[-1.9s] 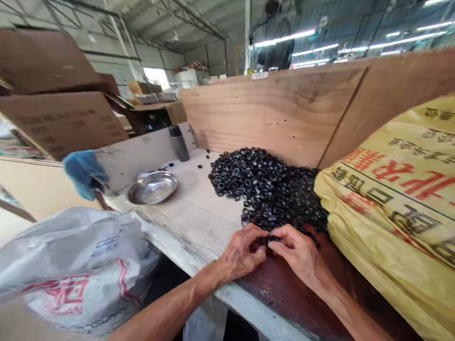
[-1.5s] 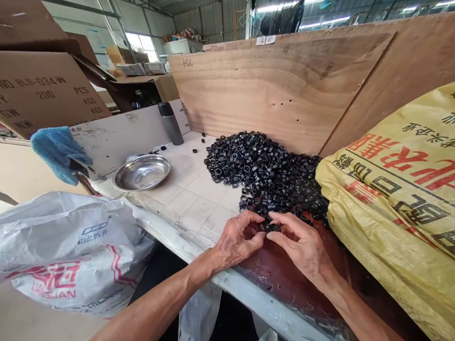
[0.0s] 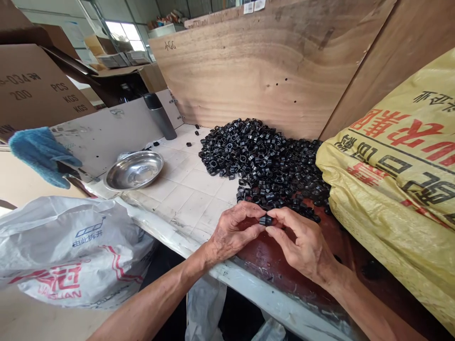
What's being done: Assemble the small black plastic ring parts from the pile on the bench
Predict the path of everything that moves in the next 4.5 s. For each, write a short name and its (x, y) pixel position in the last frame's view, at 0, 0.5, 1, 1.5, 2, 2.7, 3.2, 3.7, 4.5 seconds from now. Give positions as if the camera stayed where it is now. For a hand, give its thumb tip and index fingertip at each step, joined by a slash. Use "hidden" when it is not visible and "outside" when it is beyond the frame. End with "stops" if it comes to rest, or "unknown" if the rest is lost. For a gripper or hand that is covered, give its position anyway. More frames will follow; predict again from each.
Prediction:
right hand: (270, 226)/(268, 220) (273, 224)/(268, 219) (273, 222)/(268, 221) (273, 222)/(272, 213) (271, 220)/(269, 217) (269, 220)/(272, 231) (272, 221)/(267, 221) (270, 219)/(269, 221) (271, 215)/(271, 219)

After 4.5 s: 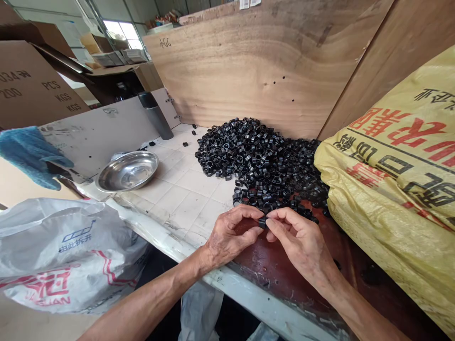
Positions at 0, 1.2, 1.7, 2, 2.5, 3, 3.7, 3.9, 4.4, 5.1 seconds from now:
small black plastic ring: (262, 223) (262, 221) (261, 221) (261, 222) (259, 219) (260, 221) (261, 225) (262, 234) (260, 231) (268, 248)
left hand: (260, 229)/(261, 220) (260, 226)/(262, 219) (260, 229)/(263, 220) (260, 228)/(262, 219) (259, 225)/(261, 218) (260, 225)/(262, 218) (261, 228)/(260, 219) (262, 230)/(262, 219) (262, 232)/(261, 222) (246, 249)/(256, 239)
right hand: (267, 218)/(268, 223) (268, 225)/(266, 219) (269, 222)/(268, 221) (268, 224)/(269, 233) (268, 229)/(273, 240) (267, 226)/(267, 225) (263, 230)/(266, 222) (267, 222)/(270, 228) (262, 230)/(265, 228) (258, 240)/(262, 256)

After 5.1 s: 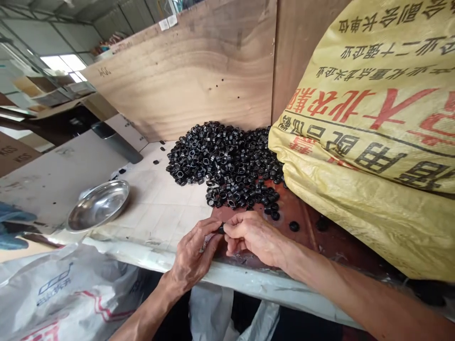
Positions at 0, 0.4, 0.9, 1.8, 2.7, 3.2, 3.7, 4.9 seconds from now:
small black plastic ring: (221, 229) (226, 243) stops
left hand: (217, 238)/(222, 227) (225, 214)/(225, 214) (231, 212)/(230, 201) (228, 210)/(231, 198) (226, 210)/(226, 200) stops
right hand: (222, 227)/(227, 239) (257, 210)/(253, 207) (244, 212)/(243, 209) (232, 205)/(232, 204) (233, 205)/(229, 201) (234, 207)/(230, 204) (234, 206)/(232, 207) (230, 209)/(240, 216)

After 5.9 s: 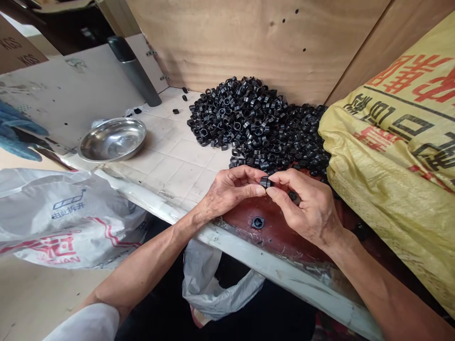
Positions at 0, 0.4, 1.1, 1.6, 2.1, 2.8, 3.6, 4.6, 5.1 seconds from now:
small black plastic ring: (265, 183) (265, 184) (242, 225) stops
small black plastic ring: hidden hidden (257, 186) (259, 190) (262, 186) (264, 188) (232, 221) stops
small black plastic ring: hidden hidden hidden hidden hidden hidden (257, 182) (271, 178) (269, 177)
left hand: (270, 191)/(267, 179) (272, 195)/(267, 182) (255, 193)/(259, 183) (255, 196)/(262, 185) (267, 194)/(260, 183) (261, 195)/(264, 183) (259, 188)/(265, 178) (271, 185)/(263, 176) (271, 184)/(268, 176)
right hand: (270, 188)/(271, 186) (271, 188)/(271, 189) (282, 192)/(274, 187) (275, 192)/(266, 187) (268, 188)/(263, 186) (267, 188)/(268, 188) (279, 187)/(272, 183) (273, 181)/(274, 176) (274, 180)/(273, 178)

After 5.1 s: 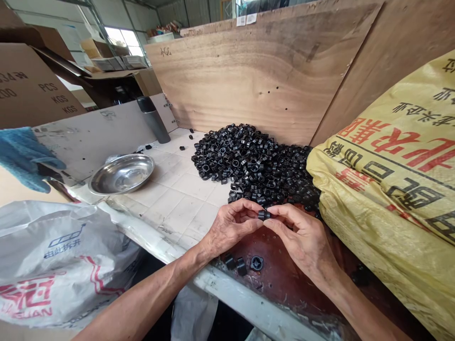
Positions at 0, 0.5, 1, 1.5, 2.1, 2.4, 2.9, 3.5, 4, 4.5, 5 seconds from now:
small black plastic ring: (264, 215) (264, 216) (264, 216) (264, 216) (263, 214) (264, 215) (264, 217) (262, 227) (237, 250) stops
left hand: (266, 223)/(263, 214) (266, 223)/(264, 214) (267, 223)/(264, 215) (268, 222)/(265, 213) (265, 219)/(263, 211) (265, 222)/(264, 212) (266, 222)/(265, 213) (257, 236)/(265, 226) (240, 220)/(233, 203) (245, 228)/(247, 229) (253, 247)/(254, 237)
right hand: (269, 217)/(268, 215) (269, 217)/(267, 218) (269, 218)/(268, 218) (271, 219)/(275, 232) (269, 221)/(272, 225) (269, 221)/(268, 220) (269, 223)/(270, 221) (264, 226)/(266, 233) (310, 257)/(319, 252) (301, 254)/(306, 246) (267, 245)/(262, 242)

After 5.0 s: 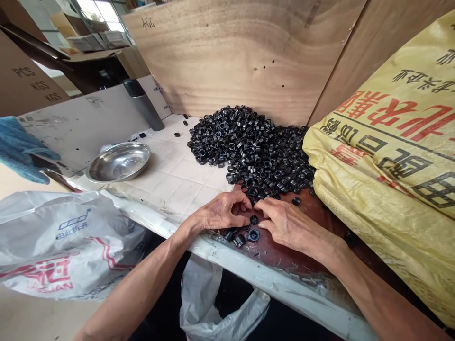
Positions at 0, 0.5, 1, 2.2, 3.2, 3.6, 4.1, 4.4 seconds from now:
small black plastic ring: (254, 220) (244, 206) (253, 200) stops
left hand: (249, 222)/(251, 213) (243, 211)/(246, 207) (256, 211)/(249, 207) (253, 206)/(252, 194) stops
right hand: (263, 220)/(258, 218) (261, 214)/(263, 211) (257, 204)/(254, 200) (258, 203)/(256, 200) (260, 200)/(261, 189) (259, 199)/(258, 198) (260, 200)/(257, 197) (261, 196)/(261, 209)

